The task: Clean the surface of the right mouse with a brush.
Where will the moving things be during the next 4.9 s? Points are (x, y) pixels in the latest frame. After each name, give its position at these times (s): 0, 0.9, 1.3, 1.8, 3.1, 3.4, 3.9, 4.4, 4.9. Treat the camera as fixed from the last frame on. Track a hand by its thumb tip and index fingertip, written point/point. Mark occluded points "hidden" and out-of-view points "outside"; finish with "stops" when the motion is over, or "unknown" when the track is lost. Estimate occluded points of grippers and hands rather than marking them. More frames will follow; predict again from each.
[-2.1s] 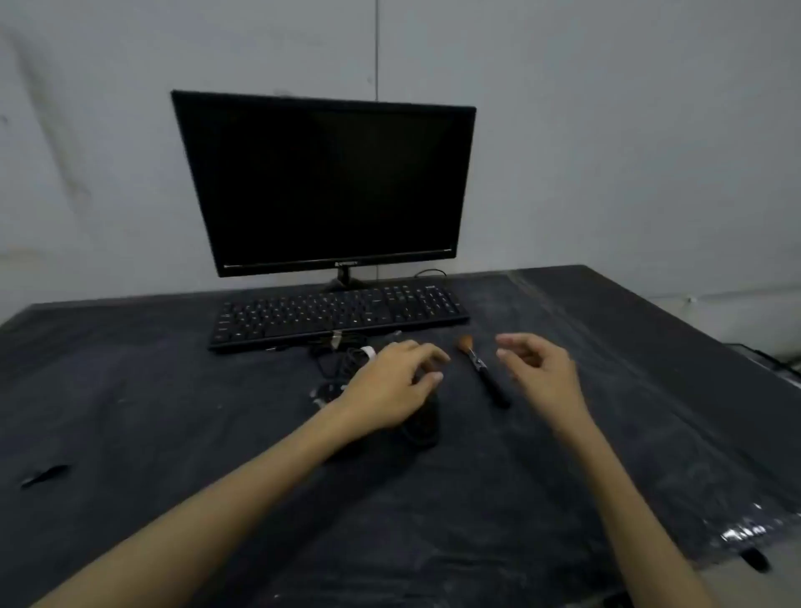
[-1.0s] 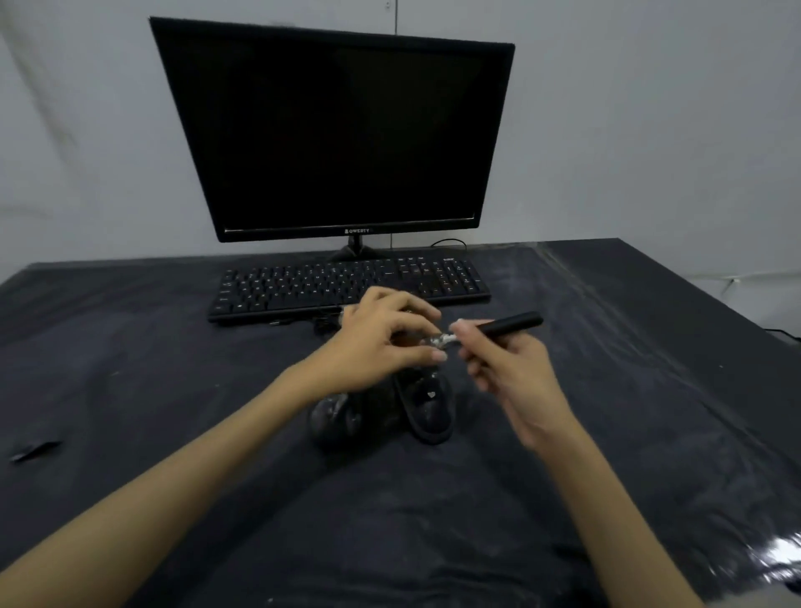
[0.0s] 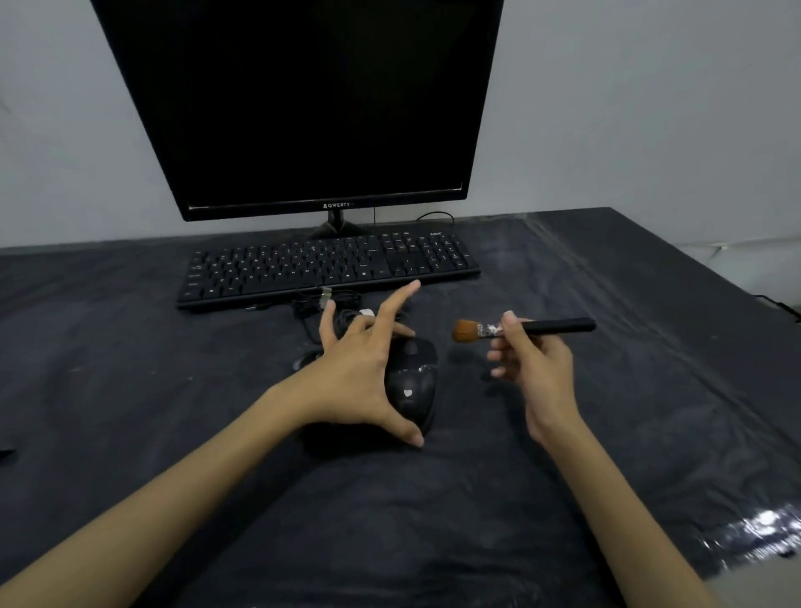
black-handled brush with orange bristles: (523, 328) (522, 320) (513, 362) (541, 340) (509, 356) (491, 413) (500, 361) (481, 381) (453, 335)
black mouse with white logo: (408, 380) (413, 380) (414, 380) (411, 380) (412, 389) (409, 386) (409, 392) (416, 396) (414, 408)
left hand: (434, 439)/(418, 278) (427, 451)/(420, 286) (426, 449)/(421, 292) (421, 453)/(432, 301) (425, 439)/(421, 290) (426, 439)/(412, 295) (426, 444)/(408, 290) (442, 451)/(415, 296) (418, 389)/(423, 322)
right hand: (507, 313)/(499, 320) (492, 314)/(490, 321) (484, 354)/(480, 369) (512, 328)/(502, 338) (479, 349)/(472, 356) (457, 408)/(453, 425) (470, 351)/(461, 360) (451, 374)/(444, 385) (414, 355)/(418, 353)

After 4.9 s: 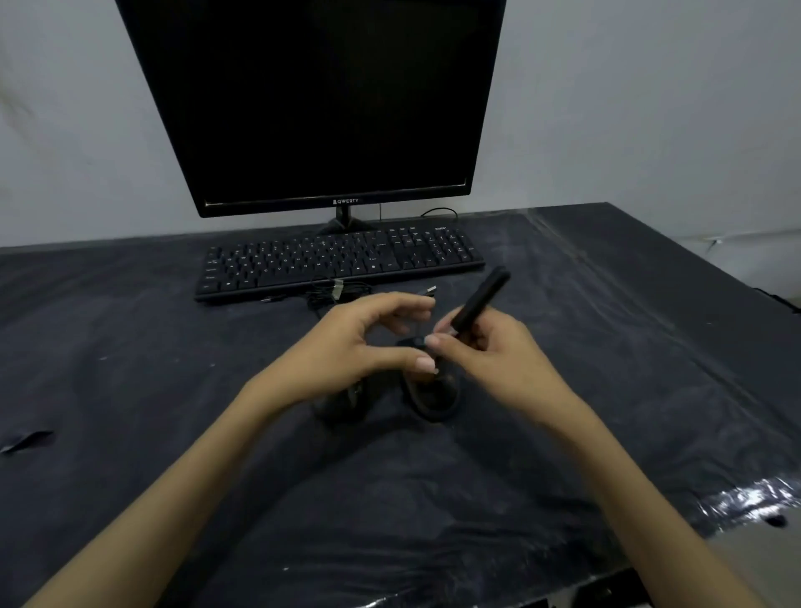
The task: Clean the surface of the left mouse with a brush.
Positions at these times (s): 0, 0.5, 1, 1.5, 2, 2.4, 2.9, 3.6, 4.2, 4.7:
black-handled brush with orange bristles: (464, 318) (376, 287) (392, 304) (397, 330) (377, 307) (377, 341) (366, 342) (384, 319) (408, 326) (388, 293)
black mouse with white logo: (432, 387) (432, 387) (431, 372) stops
left hand: (435, 366)/(436, 305) (369, 272)/(381, 261) (385, 289)/(399, 287) (399, 300)/(412, 304) (369, 289)/(386, 285) (374, 319)/(388, 316) (365, 317)/(376, 312) (383, 308)/(396, 302) (402, 311)/(417, 303) (392, 279)/(402, 278)
right hand: (428, 336)/(432, 335) (421, 338)/(433, 325) (417, 416)/(437, 337) stops

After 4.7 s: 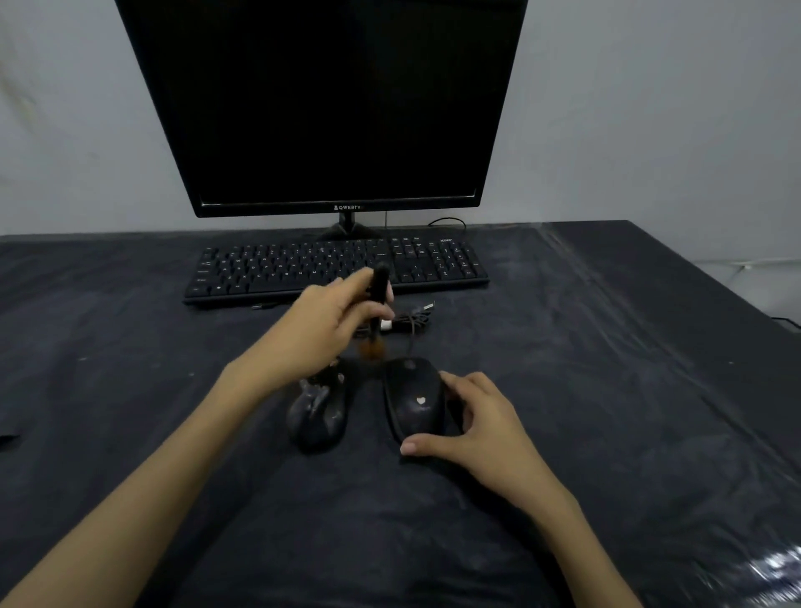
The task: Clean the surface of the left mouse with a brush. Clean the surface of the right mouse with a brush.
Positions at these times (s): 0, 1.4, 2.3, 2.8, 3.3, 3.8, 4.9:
black-handled brush with orange bristles: (376, 313) (489, 352) (442, 386) (442, 340) (457, 318) (407, 348) (356, 338)
black mouse with white logo: (414, 400) (397, 414) stops
black mouse with dusty smudges: (318, 407) (318, 407) (318, 407) (318, 407) (318, 407) (317, 402) (298, 399)
left hand: (381, 300)/(392, 298) (398, 460)/(421, 317) (360, 432)/(370, 290) (288, 464)/(296, 322) (301, 468)/(293, 316) (318, 465)/(310, 314) (299, 471)/(272, 322)
right hand: (399, 445)/(424, 366) (448, 365)/(442, 361) (408, 401)/(404, 400) (414, 348)/(411, 354) (423, 326)/(421, 329) (370, 354)/(367, 347) (325, 345)/(331, 339)

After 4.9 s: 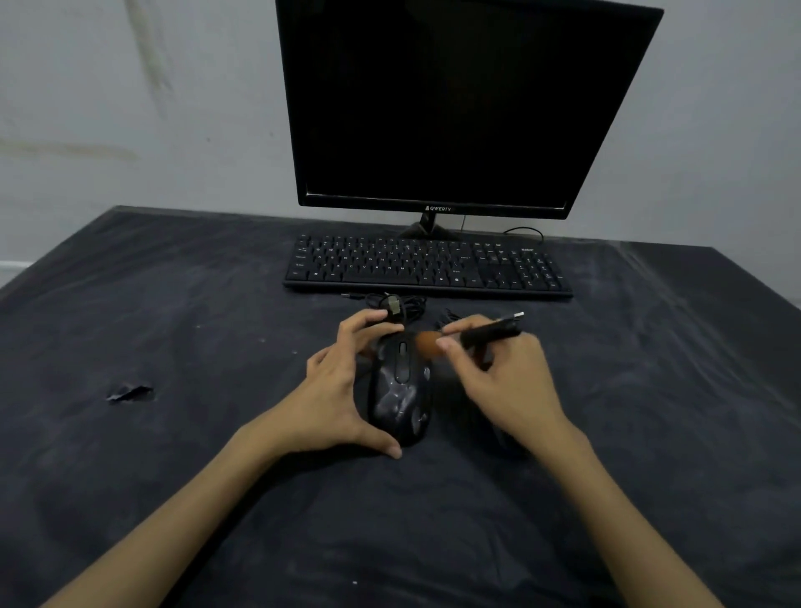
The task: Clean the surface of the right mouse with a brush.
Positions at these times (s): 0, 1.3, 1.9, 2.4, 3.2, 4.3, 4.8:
black-handled brush with orange bristles: (468, 337) (499, 339) (505, 355) (492, 367) (479, 370) (470, 412) (463, 434)
left hand: (408, 458)/(391, 313) (407, 460)/(394, 321) (405, 460)/(391, 326) (406, 461)/(391, 329) (407, 461)/(393, 331) (407, 451)/(382, 328) (406, 447)/(379, 326)
right hand: (438, 340)/(441, 336) (461, 340)/(457, 337) (469, 353)/(466, 346) (461, 367)/(461, 371) (444, 376)/(444, 389) (434, 412)/(432, 401) (429, 438)/(420, 422)

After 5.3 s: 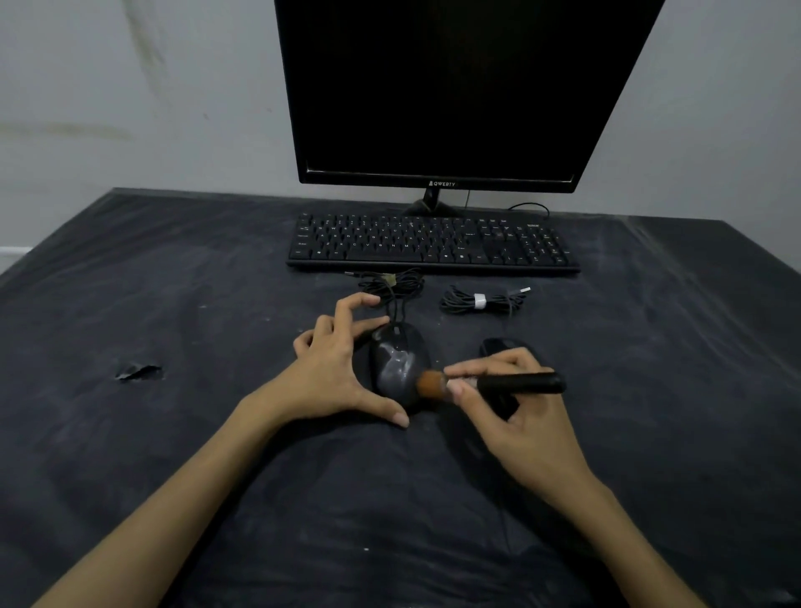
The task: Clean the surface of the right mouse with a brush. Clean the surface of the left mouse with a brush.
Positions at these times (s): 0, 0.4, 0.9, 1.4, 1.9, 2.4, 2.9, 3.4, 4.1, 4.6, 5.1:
black-handled brush with orange bristles: (491, 384) (482, 382) (454, 406) (390, 350) (316, 288) (340, 297) (354, 290) (352, 304) (369, 338) (365, 317) (380, 332)
black mouse with dusty smudges: (400, 367) (398, 366) (402, 365) (401, 365) (400, 365) (419, 358) (426, 362) (424, 361) (419, 358) stops
left hand: (411, 422)/(382, 301) (409, 423)/(382, 302) (390, 412)/(374, 297) (390, 328)/(413, 313) (304, 269)/(315, 258) (341, 290)/(349, 281) (346, 284)/(358, 272) (348, 296)/(363, 290) (367, 313)/(382, 313) (360, 301)/(378, 296) (394, 321)/(400, 307)
right hand: (450, 384)/(444, 371) (447, 382)/(440, 370) (406, 419)/(403, 411) (357, 360)/(400, 375) (360, 403)/(444, 299) (395, 385)/(476, 292) (404, 385)/(479, 300) (407, 385)/(474, 305) (391, 389)/(463, 307) (392, 392)/(462, 309) (383, 390)/(414, 323)

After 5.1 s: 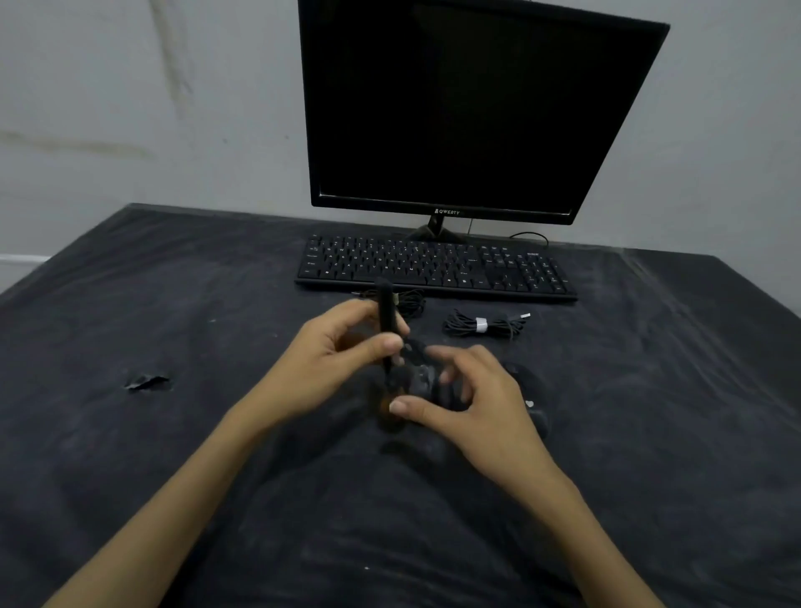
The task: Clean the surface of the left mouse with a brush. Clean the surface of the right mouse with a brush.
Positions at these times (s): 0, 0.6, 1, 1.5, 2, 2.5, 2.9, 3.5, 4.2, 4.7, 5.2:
black-handled brush with orange bristles: (389, 351) (497, 333) (503, 345) (498, 352) (510, 372) (492, 421) (558, 390) (566, 363) (480, 374) (492, 352) (477, 369)
black mouse with dusty smudges: (423, 380) (419, 382) (417, 386) (418, 386) (423, 382) (421, 385) (420, 386) (434, 395) (420, 388) stops
left hand: (403, 341)/(409, 328) (419, 436)/(400, 340) (422, 435)/(398, 332) (423, 432)/(395, 325) (443, 428)/(396, 326) (417, 427)/(394, 325) (398, 403)/(418, 309) (433, 427)/(448, 325) (433, 429)/(426, 360) stops
right hand: (391, 408)/(420, 344) (470, 337)/(469, 332) (474, 343)/(475, 353) (469, 351)/(469, 359) (481, 373)/(478, 372) (461, 419)/(459, 432) (535, 379)/(521, 392) (526, 358)/(525, 353) (449, 373)/(450, 377) (466, 349)/(470, 357) (449, 371)/(453, 378)

